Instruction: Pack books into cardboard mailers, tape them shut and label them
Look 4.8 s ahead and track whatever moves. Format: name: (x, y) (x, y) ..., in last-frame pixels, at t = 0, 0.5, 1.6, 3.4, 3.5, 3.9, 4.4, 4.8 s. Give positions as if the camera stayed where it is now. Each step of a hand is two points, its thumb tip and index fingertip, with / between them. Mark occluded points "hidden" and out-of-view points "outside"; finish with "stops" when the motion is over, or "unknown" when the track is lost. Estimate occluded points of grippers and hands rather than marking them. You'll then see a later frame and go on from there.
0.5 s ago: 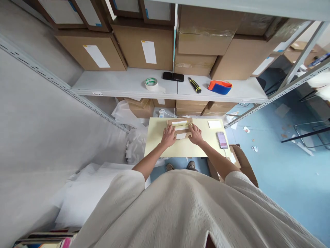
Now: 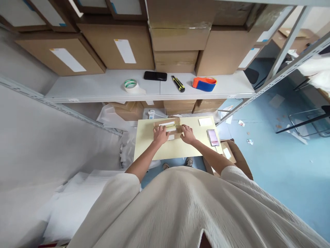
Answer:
white adhesive label: (205, 122) (205, 122) (205, 122) hidden (216, 121) stops
left hand: (170, 132)/(167, 126) (195, 131)/(196, 128) (198, 131)/(199, 129) (207, 129)/(205, 121) (207, 130)/(205, 121) (207, 131)/(205, 122) (209, 124)/(207, 119) (210, 124)/(207, 119)
right hand: (182, 136)/(179, 127) (206, 129)/(204, 124) (209, 123)/(207, 121) unknown

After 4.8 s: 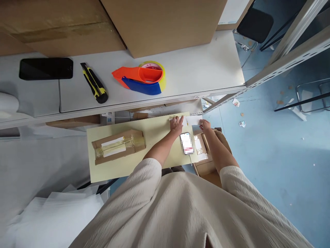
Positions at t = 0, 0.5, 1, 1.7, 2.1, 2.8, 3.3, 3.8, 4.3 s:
white adhesive label: (194, 120) (201, 123) (181, 125) (130, 153) (104, 168) (85, 182) (89, 178) stops
left hand: (185, 125)/(183, 116) (183, 126)/(181, 116) (174, 126)/(171, 121) (132, 154)/(130, 149) (99, 172)/(103, 164) (83, 183)/(83, 175) (89, 179)/(84, 174) (87, 179)/(82, 176) (86, 181)/(80, 179)
right hand: (200, 119)/(201, 120) (207, 124)/(209, 125) (187, 122)/(191, 124) (127, 158)/(133, 154) (107, 171)/(109, 166) (86, 185)/(88, 181) (90, 180)/(91, 177) stops

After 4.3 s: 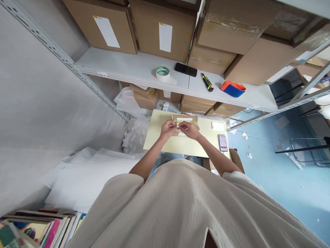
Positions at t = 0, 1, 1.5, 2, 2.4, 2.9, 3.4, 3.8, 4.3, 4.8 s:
white adhesive label: (178, 127) (178, 127) (180, 126) (181, 123) (182, 121) (163, 121) (166, 118) (183, 117) (184, 121) (184, 123)
label backing paper: hidden hidden (174, 125) (168, 125) (140, 122) hidden hidden hidden hidden hidden
left hand: (178, 127)/(173, 126) (179, 128)/(172, 126) (176, 128)/(175, 127) (165, 123)/(160, 121) (140, 123)/(137, 124) (127, 128)/(122, 127) (158, 117)/(157, 120) (176, 118)/(173, 115) (177, 121)/(175, 118) (175, 123)/(178, 122)

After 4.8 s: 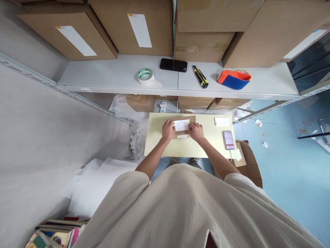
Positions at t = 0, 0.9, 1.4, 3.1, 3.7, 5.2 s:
small taped cardboard mailer: (182, 127) (181, 127) (180, 129) (292, 201) (279, 195) (244, 174)
white adhesive label: (181, 125) (181, 127) (180, 129) (312, 207) (293, 198) (246, 174)
left hand: (172, 127)/(174, 126) (177, 135)/(173, 124) (171, 134)/(168, 125) (258, 184)/(264, 176) (252, 192)/(252, 183) (228, 174)/(228, 172)
right hand: (190, 128)/(188, 127) (187, 131)/(191, 121) (193, 132)/(194, 135) unknown

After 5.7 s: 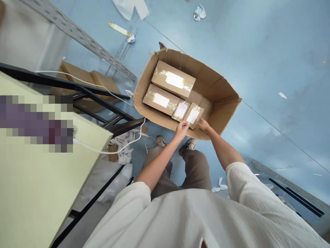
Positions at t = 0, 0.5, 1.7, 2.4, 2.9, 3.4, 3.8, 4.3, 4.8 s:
small taped cardboard mailer: (195, 121) (195, 135) hidden hidden hidden hidden hidden hidden hidden
white adhesive label: (194, 121) (194, 135) hidden hidden hidden hidden hidden hidden hidden
left hand: (189, 126)/(188, 123) (185, 149)/(183, 144) outside outside outside outside outside outside outside

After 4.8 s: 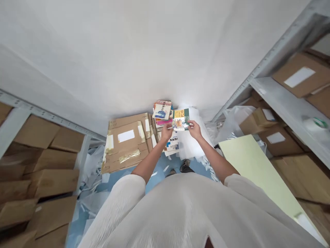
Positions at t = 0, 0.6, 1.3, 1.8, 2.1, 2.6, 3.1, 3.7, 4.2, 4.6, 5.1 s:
green and yellow paperback book: (181, 119) (234, 140) (257, 168) (257, 168) (256, 168) (256, 168) (256, 169) (256, 161) (255, 162) (257, 161) (258, 165)
left hand: (174, 128)/(172, 125) (222, 141)/(223, 138) (249, 165)/(247, 162) (248, 166)/(247, 165) (247, 167)/(248, 167) (244, 169)/(247, 168) (245, 170)/(248, 169) (252, 159)/(252, 156) (245, 159)/(247, 158) (243, 164)/(246, 162) (246, 168)/(247, 165)
right hand: (187, 126)/(187, 122) (236, 150)/(237, 146) (254, 177)/(255, 173) (252, 179)/(253, 177) (253, 180)/(254, 179) (252, 176)/(251, 176) (252, 176)/(252, 176) (250, 167)/(249, 167) (247, 171)/(247, 170) unknown

